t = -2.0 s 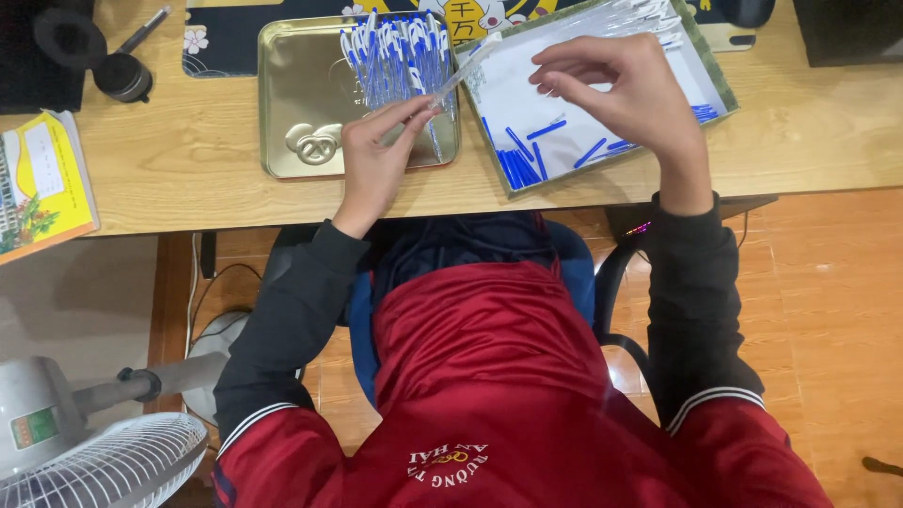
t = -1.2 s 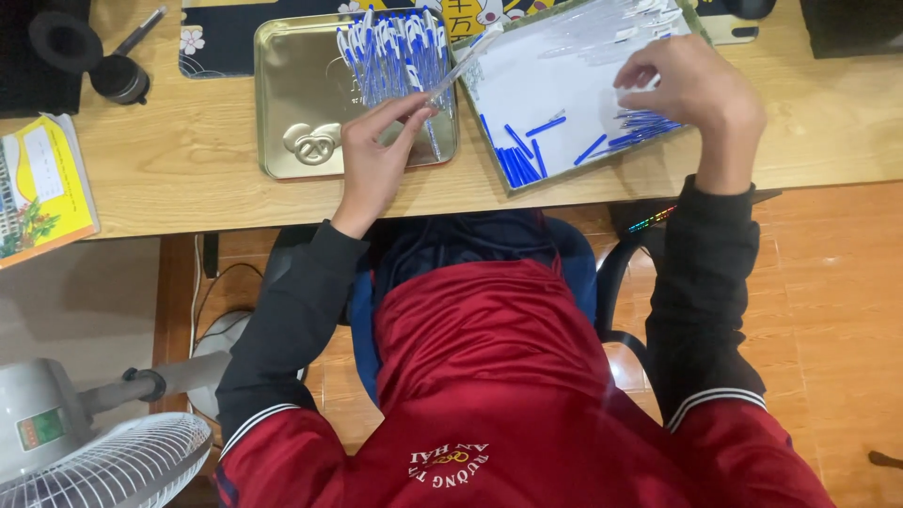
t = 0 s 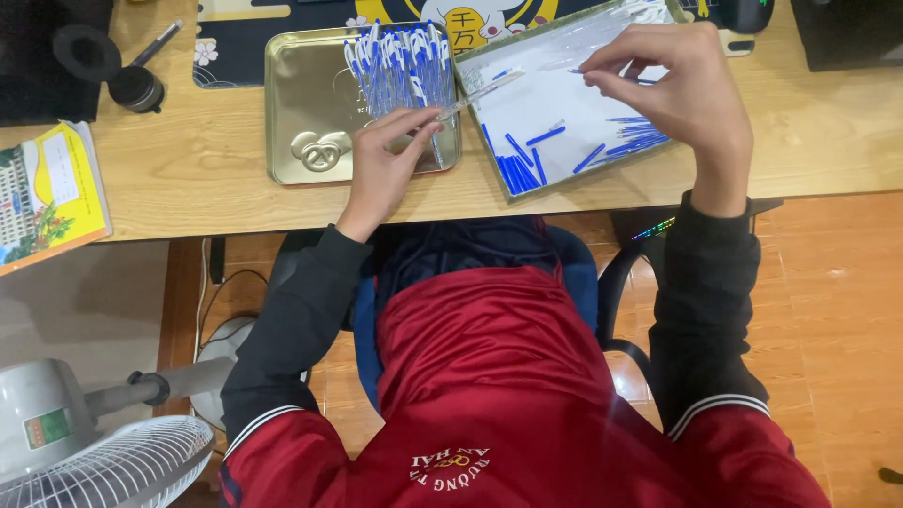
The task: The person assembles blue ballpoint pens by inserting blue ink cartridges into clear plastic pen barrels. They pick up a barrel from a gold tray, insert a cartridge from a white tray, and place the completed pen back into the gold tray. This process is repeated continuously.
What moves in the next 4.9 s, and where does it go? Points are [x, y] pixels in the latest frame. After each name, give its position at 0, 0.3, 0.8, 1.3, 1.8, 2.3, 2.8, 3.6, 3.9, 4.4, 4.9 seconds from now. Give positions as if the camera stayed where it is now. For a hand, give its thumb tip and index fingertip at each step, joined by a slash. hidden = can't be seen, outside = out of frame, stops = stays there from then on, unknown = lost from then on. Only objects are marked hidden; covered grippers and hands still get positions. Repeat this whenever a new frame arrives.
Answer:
clear pen barrel with white clip: [473, 97] [475, 101] [485, 106] [485, 106] [487, 107] [485, 108] [492, 120] [501, 134] [507, 128] [499, 121] [501, 117]
blue ink cartridge: [621, 76] [609, 83] [591, 93] [593, 91] [588, 98] [590, 93] [565, 109] [505, 134] [507, 128] [496, 122] [498, 118]
left hand: [437, 127]/[443, 110] [440, 129]/[446, 110] [442, 133]/[451, 112] [444, 133]/[452, 112] [445, 134]/[453, 112] [446, 133]/[455, 115] [449, 138]/[457, 116] [459, 149]/[470, 131] [455, 143]/[466, 127] [456, 140]/[465, 121] [458, 138]/[467, 119]
right hand: [584, 76]/[586, 71] [572, 87]/[572, 80] [553, 96]/[552, 91] [558, 95]/[557, 92] [549, 103]/[548, 96] [560, 97]/[562, 93] [558, 115]/[557, 110] [511, 117]/[502, 86] [549, 57]/[536, 15] [561, 140]/[553, 128] [561, 149]/[561, 140]

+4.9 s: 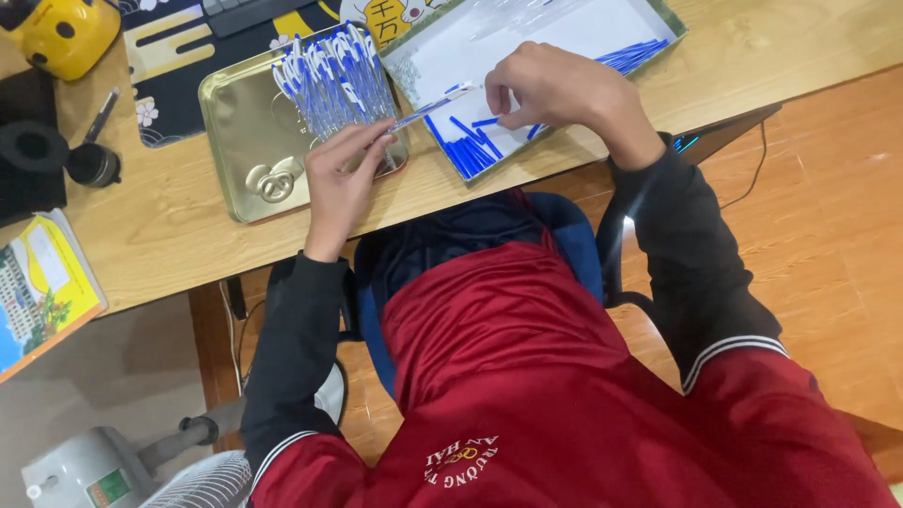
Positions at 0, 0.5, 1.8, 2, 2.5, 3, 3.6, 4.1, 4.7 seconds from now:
clear pen barrel with white clip: [427, 109] [424, 108] [420, 109] [421, 114] [413, 124] [407, 123] [410, 136] [403, 127] [293, 67]
blue ink cartridge: [425, 110] [421, 110] [415, 112] [415, 116] [412, 125] [403, 123] hidden hidden hidden
short blue pen plunger: [488, 121] [489, 90] [465, 78] [469, 91] [469, 103] [453, 111] hidden hidden hidden
left hand: [390, 141]/[393, 120] [385, 141]/[389, 121] [380, 143]/[387, 124] [379, 142]/[381, 125] [381, 147]/[376, 139] [376, 141]/[376, 125] [385, 149]/[387, 138] [383, 146]/[385, 135] [323, 119]/[307, 98]
right hand: [508, 120]/[506, 111] [502, 94]/[495, 87] [466, 85]/[461, 82] [475, 100]/[463, 93] [478, 115]/[456, 104] [459, 135]/[427, 115] [438, 136]/[408, 140] [407, 137]/[388, 132] [413, 106]/[401, 82]

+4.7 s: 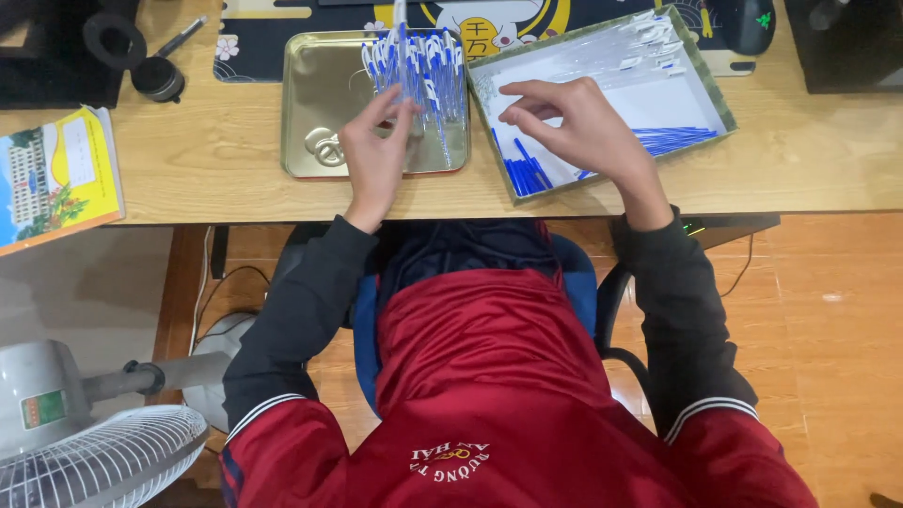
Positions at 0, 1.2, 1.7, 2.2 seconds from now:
clear pen barrel with white clip: [401, 49] [403, 78] hidden hidden
left hand: [412, 103]/[401, 80] [454, 132]/[451, 123] [450, 126]/[441, 86] [450, 130]/[441, 100]
right hand: [506, 116]/[497, 93] [513, 116]/[501, 111] stops

